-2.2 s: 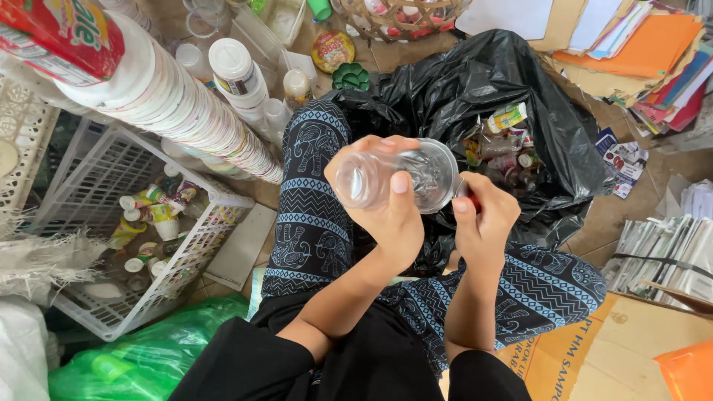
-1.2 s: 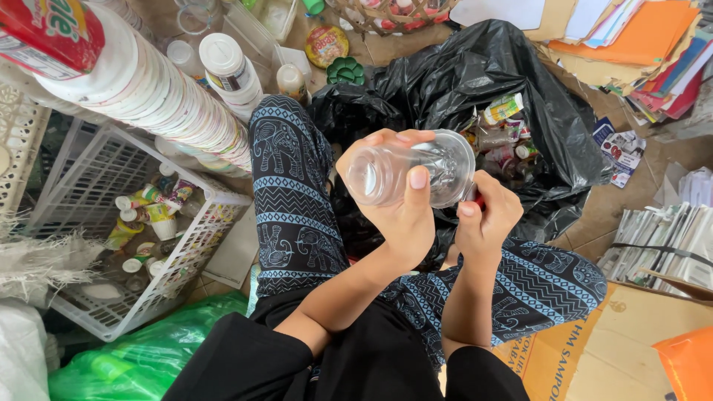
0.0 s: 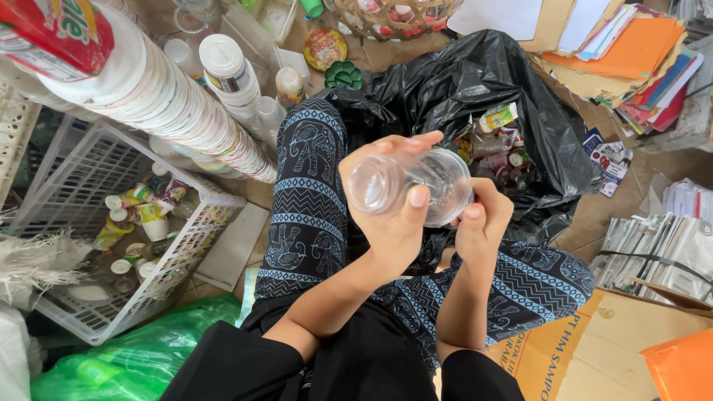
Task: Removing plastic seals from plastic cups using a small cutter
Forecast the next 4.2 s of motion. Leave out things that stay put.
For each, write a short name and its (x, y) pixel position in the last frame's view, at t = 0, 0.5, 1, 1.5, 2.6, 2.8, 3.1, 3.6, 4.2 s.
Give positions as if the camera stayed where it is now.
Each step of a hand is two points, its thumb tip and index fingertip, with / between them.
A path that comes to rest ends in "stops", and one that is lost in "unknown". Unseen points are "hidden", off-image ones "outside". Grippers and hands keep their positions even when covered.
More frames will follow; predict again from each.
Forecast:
clear plastic cup: (409, 185) (421, 192) (406, 189) (411, 192) (427, 211) (430, 221) (429, 223) (434, 196) (431, 178)
red box cutter: (472, 200) (476, 208) (460, 205) (467, 203) (477, 213) (476, 211) (477, 214) (510, 210) (517, 222)
left hand: (429, 187)/(389, 148) (451, 213)/(425, 158) (435, 205)/(407, 160) (438, 213)/(418, 166) (455, 239)/(453, 197) (454, 250)/(460, 211) (455, 258)/(462, 213) (465, 215)/(449, 174) (456, 198)/(439, 146)
right hand: (471, 206)/(450, 196) (485, 216)/(459, 196) (467, 209)/(445, 197) (474, 207)/(452, 199) (488, 211)/(457, 203) (488, 211)/(458, 209) (490, 211)/(460, 211) (537, 209)/(496, 199) (481, 211)/(483, 201)

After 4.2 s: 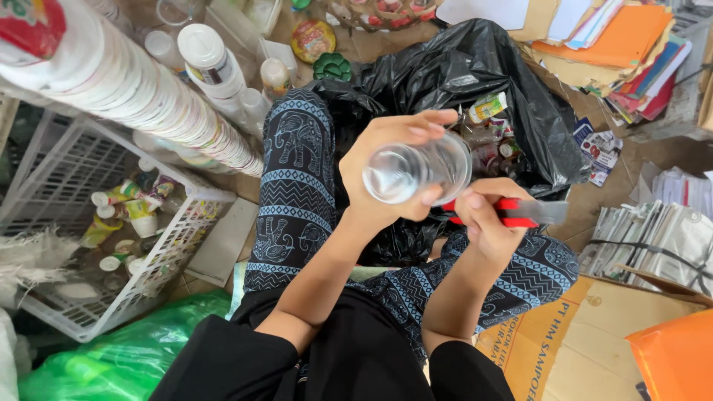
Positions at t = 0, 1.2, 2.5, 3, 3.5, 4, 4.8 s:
clear plastic cup: (418, 168) (416, 123) (442, 181) (439, 193) (423, 196) (420, 204) (420, 212)
red box cutter: (510, 211) (463, 184) (489, 213) (491, 215) (480, 215) (478, 219) (479, 224)
left hand: (444, 187)/(424, 136) (438, 137)/(365, 52) (490, 205)/(419, 133) (480, 212)/(425, 154) (454, 234)/(425, 174) (442, 245)/(419, 186) (440, 263)/(439, 206)
right hand: (474, 202)/(476, 192) (455, 195)/(443, 185) (477, 223)/(473, 220) (485, 222)/(477, 225) (474, 223)/(468, 233) (482, 224)/(465, 235) (480, 227)/(472, 244)

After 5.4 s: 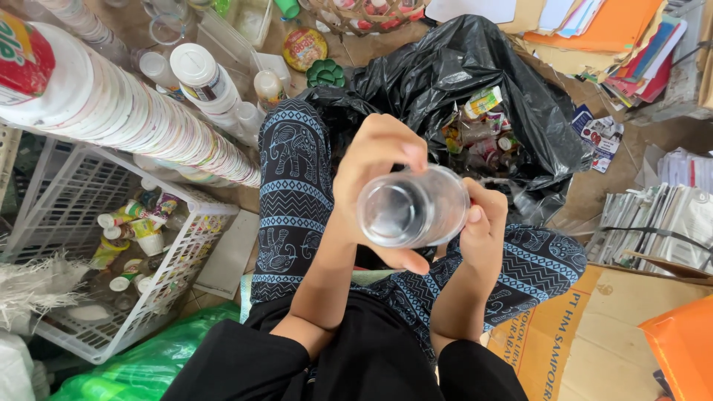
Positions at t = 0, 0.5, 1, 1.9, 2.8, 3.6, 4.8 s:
clear plastic cup: (412, 207) (396, 184) (400, 184) (384, 178) (387, 168) (377, 152) (380, 185)
red box cutter: (469, 207) (459, 209) (458, 213) (450, 208) (442, 208) (472, 196) (480, 209)
left hand: (440, 252)/(421, 158) (394, 234)/(370, 122) (401, 237)/(376, 136) (365, 190)/(354, 128) (332, 161)/(363, 118) (333, 126)/(369, 111) (374, 214)/(367, 146)
right hand: (475, 210)/(452, 213) (449, 218)/(440, 209) (446, 221)/(439, 190) (440, 221)/(431, 211) (440, 224)/(426, 206) (445, 162)/(446, 161) (447, 196)/(441, 193)

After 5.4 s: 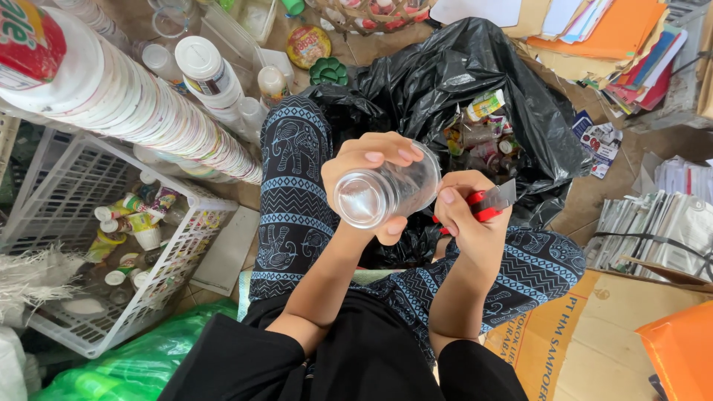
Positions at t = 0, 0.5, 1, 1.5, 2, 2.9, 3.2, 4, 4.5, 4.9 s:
clear plastic cup: (388, 186) (389, 191) (388, 191) (386, 195) (385, 206) (397, 210) (390, 203) (354, 147) (406, 142) (405, 154)
red box cutter: (481, 205) (478, 205) (478, 207) (478, 210) (487, 205) (484, 207) (489, 214) (487, 174) (456, 193) (437, 205)
left hand: (408, 229)/(375, 163) (421, 230)/(388, 170) (418, 234)/(388, 171) (414, 239)/(384, 175) (405, 268)/(386, 191) (425, 257)/(412, 194) (403, 251)/(392, 180) (295, 139)/(346, 95) (367, 124)/(397, 98) (380, 126)/(396, 107)
right hand: (445, 191)/(437, 188) (443, 189)/(437, 184) (441, 192)/(435, 189) (440, 196)/(434, 189) (453, 183)/(445, 180) (448, 196)/(440, 192) (448, 202)/(443, 196) (466, 150)/(455, 150) (443, 201)/(437, 180) (410, 201)/(430, 189)

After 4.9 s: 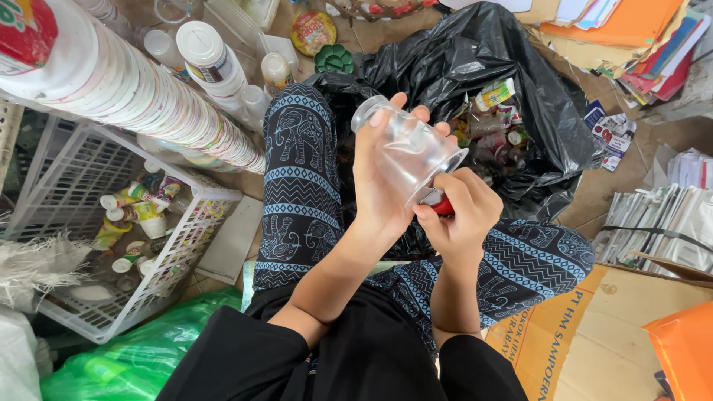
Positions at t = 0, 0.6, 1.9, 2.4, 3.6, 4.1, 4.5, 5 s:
clear plastic cup: (407, 148) (404, 156) (248, 98) (242, 108) (263, 97) (262, 97) (272, 98) (272, 98)
red box cutter: (439, 202) (443, 202) (375, 111) (349, 110) (348, 97) (360, 101) (359, 100) (442, 108)
left hand: (381, 120)/(399, 99) (397, 143)/(395, 106) (295, 92)/(251, 70) (271, 96)/(240, 96) (277, 92)/(257, 85) (285, 95)/(252, 84) (288, 114)/(242, 109) (404, 97)/(399, 67)
right hand: (411, 198)/(433, 184) (424, 204)/(434, 182) (411, 70)/(365, 98) (369, 64)/(349, 85) (363, 54)/(346, 77) (374, 60)/(357, 81) (384, 57)/(363, 77) (478, 72)/(462, 83)

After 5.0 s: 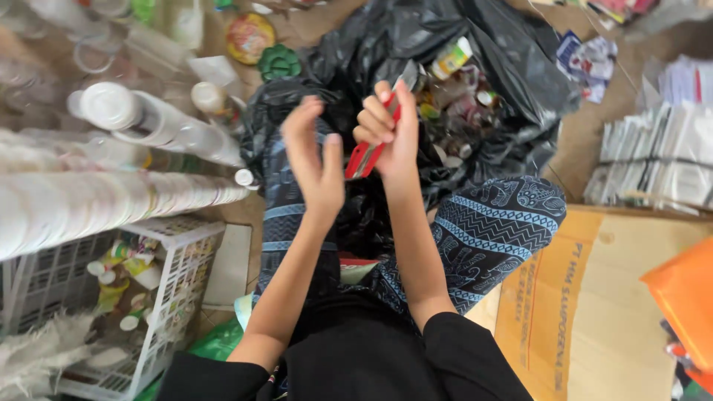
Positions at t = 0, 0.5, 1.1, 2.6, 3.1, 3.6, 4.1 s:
red box cutter: (379, 128) (479, 186) (444, 192) (459, 132) (543, 172) (548, 162) (546, 199)
yellow Ale-Ale drink cup: hidden hidden hidden (446, 139) (463, 170) (463, 163) (469, 184)
black trash bag: (429, 100) (438, 123) (430, 141) (470, 119) stops
left hand: (334, 131)/(318, 105) (453, 179)/(459, 169) (414, 185)/(414, 180) (491, 156)/(471, 101) (497, 163)/(480, 134) (489, 199)/(455, 118) (454, 173)/(455, 149)
right hand: (405, 83)/(391, 98) (481, 173)/(487, 160) (440, 191)/(444, 191) (455, 100)/(443, 108) (481, 180)/(493, 121) (508, 152)/(506, 130) (466, 234)/(515, 133)

